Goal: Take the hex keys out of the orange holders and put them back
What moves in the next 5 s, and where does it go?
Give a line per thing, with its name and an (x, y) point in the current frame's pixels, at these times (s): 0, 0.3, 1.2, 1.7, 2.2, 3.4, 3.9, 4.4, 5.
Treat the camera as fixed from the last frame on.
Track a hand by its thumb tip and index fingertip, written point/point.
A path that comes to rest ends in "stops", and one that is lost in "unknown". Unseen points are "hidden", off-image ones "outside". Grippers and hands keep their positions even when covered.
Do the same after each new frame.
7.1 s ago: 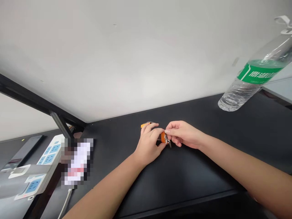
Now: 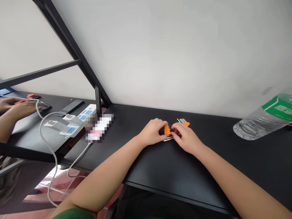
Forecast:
orange hex key holder: (167, 130) (163, 129) (169, 132) (163, 129) (164, 129) (164, 129) (165, 129) (169, 132) (172, 135)
medium silver hex key: (172, 129) (172, 128) (173, 133) (174, 137) stops
medium silver hex key: hidden hidden hidden (173, 129) (174, 135) (174, 135) (174, 135) hidden hidden
tiny silver hex key: hidden hidden hidden hidden hidden (180, 134) (179, 132) (174, 129) (174, 130)
left hand: (167, 135)/(169, 126) (164, 134)/(165, 126) (170, 137)/(173, 127) (163, 133)/(165, 126) (164, 133)/(166, 124) (165, 134)/(166, 125) (165, 134)/(167, 125) (169, 137)/(172, 128) (172, 140)/(176, 132)
right hand: (174, 133)/(172, 131) (178, 131)/(175, 129) (171, 130)/(170, 134) (177, 126)/(180, 133) (180, 132)/(186, 136) (184, 136)/(185, 137) (186, 133)/(189, 135) (176, 131)/(175, 131) (174, 132)/(175, 135)

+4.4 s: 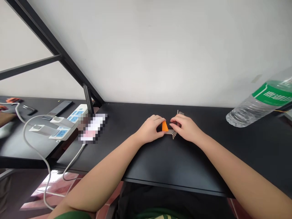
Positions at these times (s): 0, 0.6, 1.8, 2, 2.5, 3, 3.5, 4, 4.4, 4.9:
orange hex key holder: (165, 127) (168, 129) (161, 123) (162, 124) (160, 123) (161, 125) (162, 124) (159, 122) (160, 122) (161, 125)
largest silver hex key: (170, 134) (170, 134) (170, 134) (166, 134) (170, 126) (169, 128) (166, 130) (163, 128) (164, 128) hidden
large silver hex key: (169, 132) (169, 132) (169, 132) (169, 132) (169, 132) (169, 132) (169, 132) (168, 131) (169, 125) (170, 127)
left hand: (165, 132)/(167, 122) (168, 134)/(171, 126) (162, 128)/(163, 118) (162, 129)/(164, 119) (161, 128)/(162, 118) (162, 130)/(163, 121) (161, 129)/(164, 121) (158, 126)/(161, 117) (159, 127)/(162, 118) (160, 129)/(163, 120)
right hand: (172, 124)/(171, 125) (170, 125)/(171, 128) (173, 133)/(174, 133) (171, 136)/(174, 137) (178, 128)/(177, 131) (178, 126)/(175, 131) (171, 130)/(171, 131) (177, 133)/(177, 134) (176, 128)/(176, 129) (175, 127)/(175, 128)

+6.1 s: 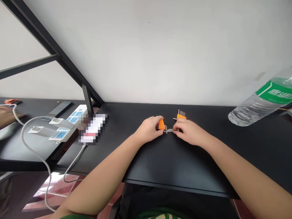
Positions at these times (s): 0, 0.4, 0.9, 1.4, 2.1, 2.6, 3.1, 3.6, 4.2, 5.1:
medium silver hex key: hidden hidden hidden hidden hidden (169, 135) (169, 125) (169, 124) (170, 125) (166, 128)
right hand: (175, 131)/(175, 133) (179, 133)/(180, 136) (176, 131)/(174, 131) (170, 127)/(173, 129) (171, 130)/(173, 132) (177, 135)/(177, 137) (176, 133)/(174, 131) (173, 127)/(173, 127) (172, 126)/(174, 127) (172, 127)/(176, 130)

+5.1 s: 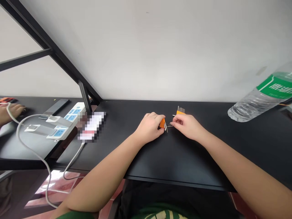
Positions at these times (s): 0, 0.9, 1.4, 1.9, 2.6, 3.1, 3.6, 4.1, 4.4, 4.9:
left hand: (162, 127)/(165, 119) (162, 128)/(167, 118) (164, 131)/(169, 124) (166, 129)/(169, 123) (161, 127)/(166, 118) (162, 128)/(168, 119) (161, 127)/(168, 119) (164, 129)/(169, 121) (165, 129)/(169, 121) (161, 127)/(168, 118)
right hand: (171, 124)/(175, 127) (175, 129)/(175, 129) (167, 123)/(173, 125) (165, 124)/(171, 125) (179, 125)/(179, 128) (176, 131)/(176, 130) (175, 129)/(175, 128) (168, 120)/(170, 123) (166, 122)/(170, 125) (179, 125)/(178, 127)

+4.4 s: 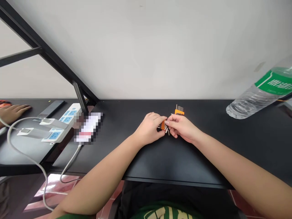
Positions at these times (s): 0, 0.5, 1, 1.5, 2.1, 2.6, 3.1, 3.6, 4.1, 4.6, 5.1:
orange hex key holder: (163, 125) (160, 124) (161, 122) (163, 123) (164, 124) (162, 125) (158, 121) (153, 115) (151, 112) stops
orange hex key holder: (179, 113) (179, 113) (179, 113) (179, 113) (179, 113) (179, 113) (180, 112) (172, 119) (166, 123) (167, 123) (165, 124)
long silver hex key: hidden hidden hidden hidden hidden hidden hidden hidden hidden (172, 122) (180, 118)
left hand: (163, 128)/(167, 120) (159, 127)/(166, 117) (160, 127)/(164, 118) (161, 128)/(166, 118) (164, 127)/(167, 121) (162, 128)/(165, 120) (159, 123)/(161, 118) (153, 115)/(156, 111) (164, 128)/(167, 121) (167, 125)/(165, 125) (165, 126)/(164, 124)
right hand: (164, 121)/(169, 125) (177, 124)/(177, 126) (175, 127)/(175, 126) (175, 127)/(175, 127) (168, 119)/(170, 120) (170, 119)/(174, 121) (180, 114)/(178, 111) (174, 123)/(168, 120) (170, 128)/(172, 125) (174, 125)/(172, 121) (188, 120)/(187, 119)

